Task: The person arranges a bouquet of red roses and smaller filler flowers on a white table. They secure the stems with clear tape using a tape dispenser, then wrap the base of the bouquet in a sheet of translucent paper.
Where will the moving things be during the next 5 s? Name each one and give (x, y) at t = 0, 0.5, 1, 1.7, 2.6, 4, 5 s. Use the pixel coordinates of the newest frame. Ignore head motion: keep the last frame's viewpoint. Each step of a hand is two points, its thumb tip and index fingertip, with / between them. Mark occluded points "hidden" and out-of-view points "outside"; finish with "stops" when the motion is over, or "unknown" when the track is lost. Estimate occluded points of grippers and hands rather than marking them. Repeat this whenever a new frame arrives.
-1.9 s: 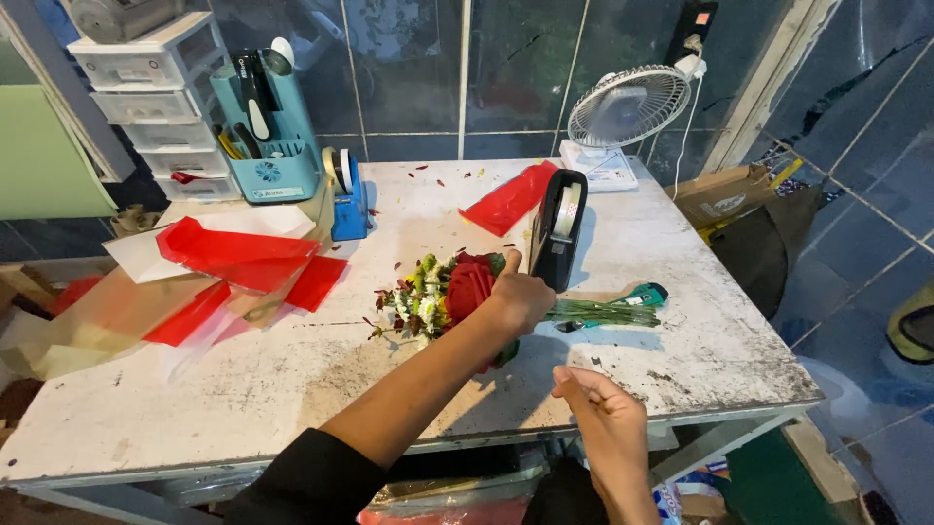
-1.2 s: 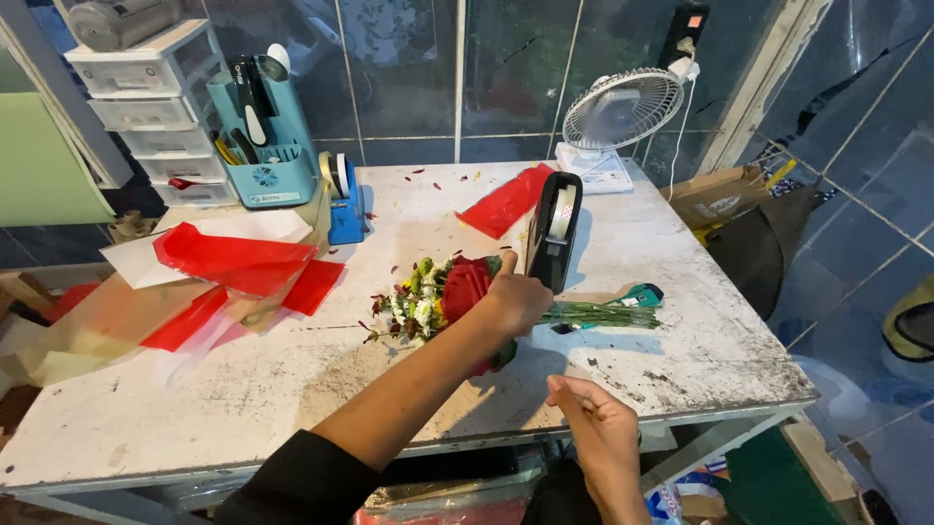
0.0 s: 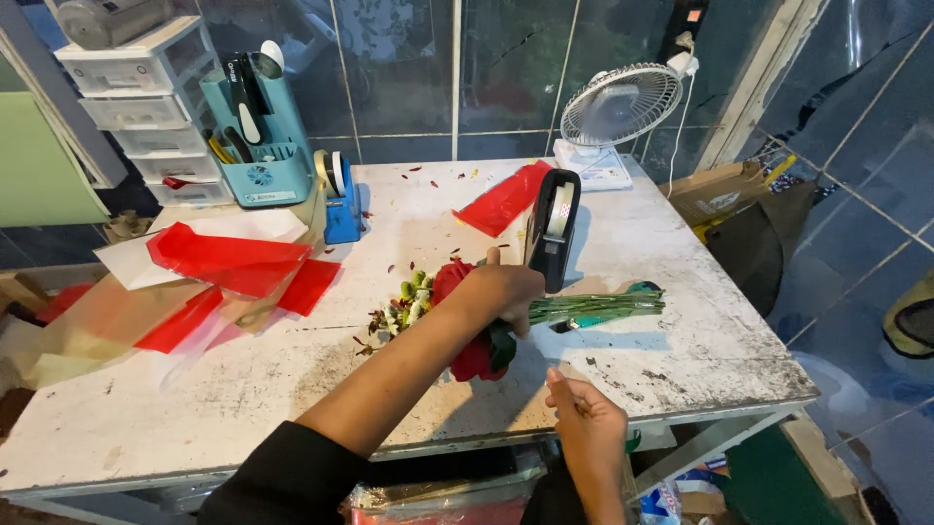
bouquet of red roses and filler flowers: (479, 321) (478, 321) (481, 320) (482, 323) (485, 325) (488, 333) (492, 339)
left hand: (523, 339)/(533, 291) (524, 342)/(532, 304) (525, 340)/(520, 320) (528, 343)/(519, 325) (538, 350)/(536, 314) (538, 356)/(532, 332) (545, 356)/(535, 330)
right hand: (552, 374)/(545, 401) (552, 359)/(545, 387) (551, 347)/(544, 365) (554, 333)/(546, 338) (564, 316)/(551, 305) (567, 298)/(554, 277) (566, 295)/(568, 276)

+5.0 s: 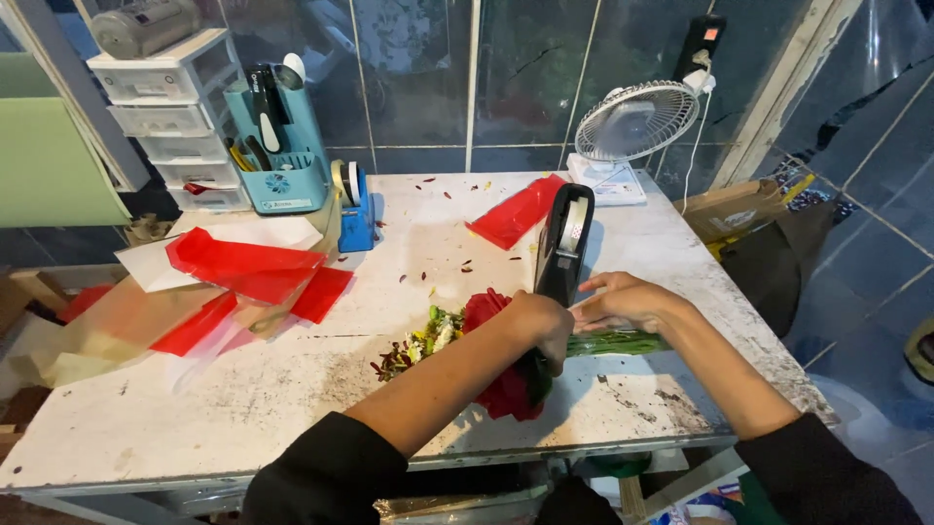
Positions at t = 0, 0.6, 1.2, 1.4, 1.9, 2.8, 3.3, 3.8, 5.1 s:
bouquet of red roses and filler flowers: (504, 353) (504, 357) (504, 357) (504, 359) (502, 358) (498, 346) (489, 342) stops
left hand: (557, 373)/(547, 345) (535, 376)/(531, 345) (545, 377)/(539, 349) (554, 369)/(545, 343) (556, 370)/(549, 349) (553, 354)/(544, 324) (545, 355)/(535, 340) (545, 373)/(528, 339) (529, 346)/(526, 344)
right hand: (579, 311)/(581, 292) (578, 313)/(585, 294) (591, 315)/(596, 286) (593, 330)/(595, 288) (604, 351)/(604, 321) (578, 306)/(598, 284) (563, 258)/(566, 254) (561, 260)/(563, 259) (560, 263)/(561, 266)

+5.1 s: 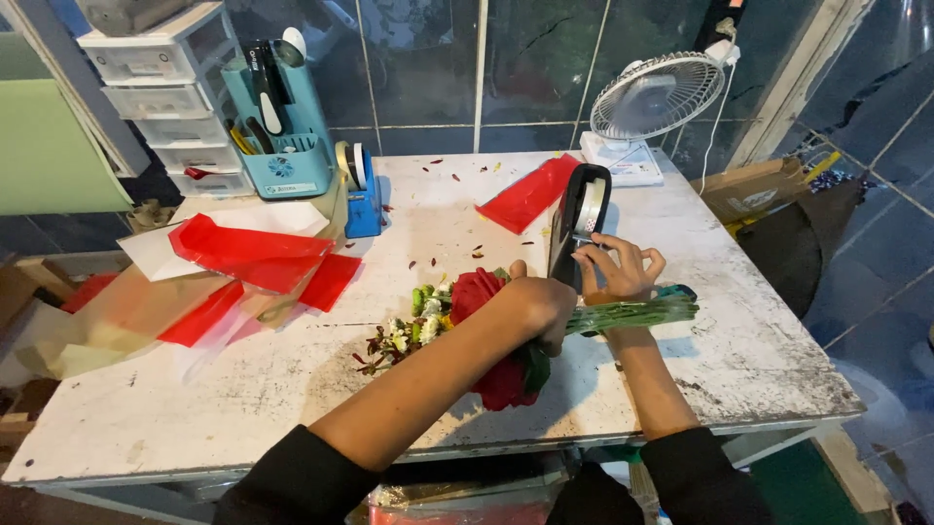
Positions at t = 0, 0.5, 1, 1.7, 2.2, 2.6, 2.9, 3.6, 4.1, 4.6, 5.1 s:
bouquet of red roses and filler flowers: (499, 328) (502, 318) (481, 317) (451, 357) (453, 375) (441, 378) (439, 391) (430, 396) (428, 389) (435, 394) (440, 387)
strip of clear tape: hidden (586, 241) (578, 302) (563, 420) (595, 482) (659, 498) (613, 509) (580, 485) (570, 455) (564, 434) (566, 407)
left hand: (544, 334)/(541, 332) (568, 350)/(552, 315) (532, 351)/(536, 320) (522, 383)/(521, 354) (527, 412)/(535, 366) (501, 420)/(519, 389) (510, 433)/(516, 402) (506, 429)/(509, 407) (502, 418)/(507, 401) (504, 428)/(528, 401) (502, 414)/(528, 399)
right hand: (576, 248)/(577, 251) (578, 251)/(586, 256) (564, 294)/(564, 291) (570, 451)/(563, 436) (605, 503)/(595, 482) (653, 512)/(639, 477) (604, 524)/(605, 513) (570, 494)/(591, 478) (583, 467)/(575, 461) (583, 442)/(574, 424) (569, 413)/(555, 396)

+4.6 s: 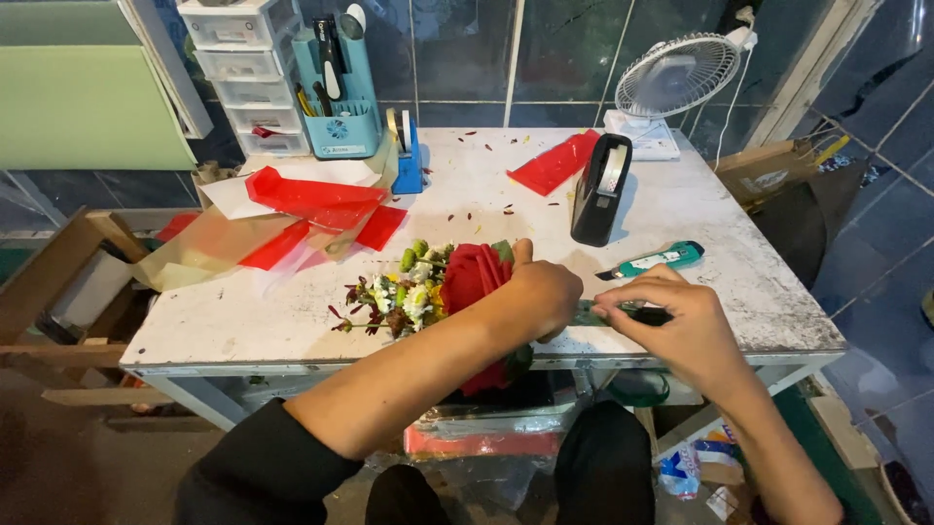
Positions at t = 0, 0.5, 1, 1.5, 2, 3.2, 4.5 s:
bouquet of red roses and filler flowers: (479, 300) (480, 301) (481, 297) (478, 298) (477, 300) (483, 293) (514, 294)
strip of clear tape: (588, 306) (590, 293) (592, 305) (587, 314) (584, 319) (587, 332) hidden
left hand: (535, 326)/(555, 311) (533, 321)/(553, 315) (536, 321)/(557, 318) (535, 321)/(556, 323) (539, 320)/(557, 326) (550, 313)/(562, 319) (480, 421)/(491, 397)
right hand: (603, 312)/(596, 297) (592, 296)/(581, 286) (592, 298)/(586, 306) (589, 307)/(576, 311) (587, 317)/(567, 310) (595, 340)/(580, 338) (548, 379)/(537, 376)

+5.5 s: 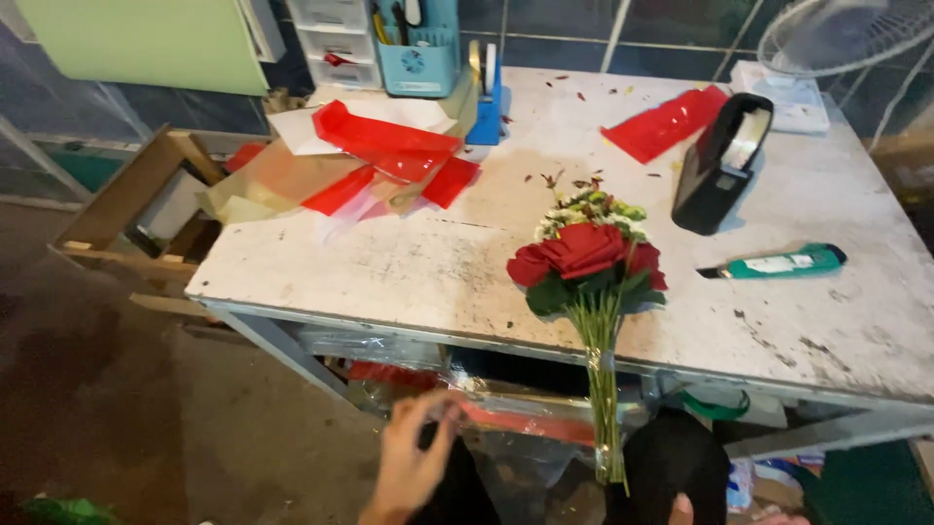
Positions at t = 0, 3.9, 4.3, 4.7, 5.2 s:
translucent beige paper sheet: (274, 182) (271, 179) (234, 125) (188, 81) (360, 369)
left hand: (454, 415)/(462, 397) (235, 197)/(232, 233) (166, 135)/(159, 122) (95, 92)/(108, 79) (430, 411)/(439, 409)

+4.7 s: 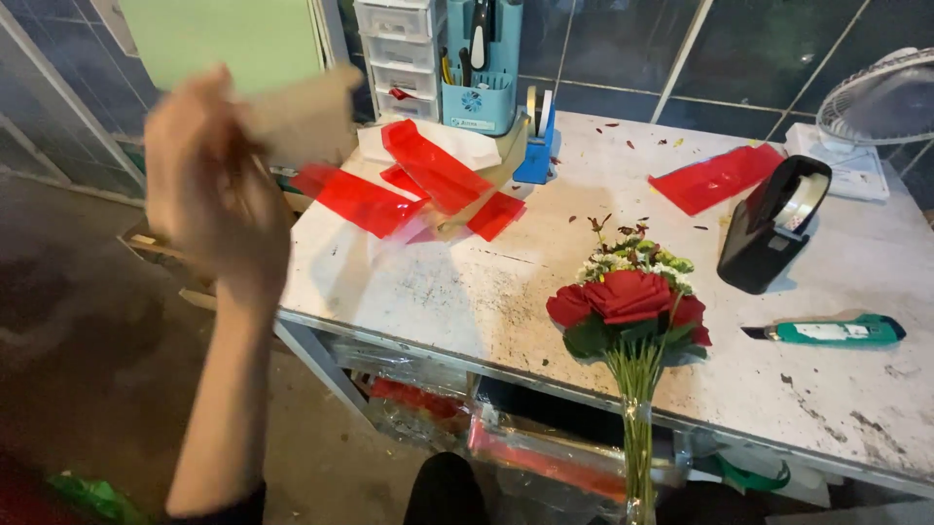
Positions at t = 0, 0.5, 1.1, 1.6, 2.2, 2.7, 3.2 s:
translucent beige paper sheet: (296, 120) (438, 379) (466, 448) (477, 501) outside outside (458, 521)
left hand: (219, 123)/(234, 114) (478, 445)/(488, 445) (468, 493)/(510, 476) (481, 483)/(524, 479) outside/(482, 502) (438, 524)/(435, 491) (233, 482)/(252, 468)

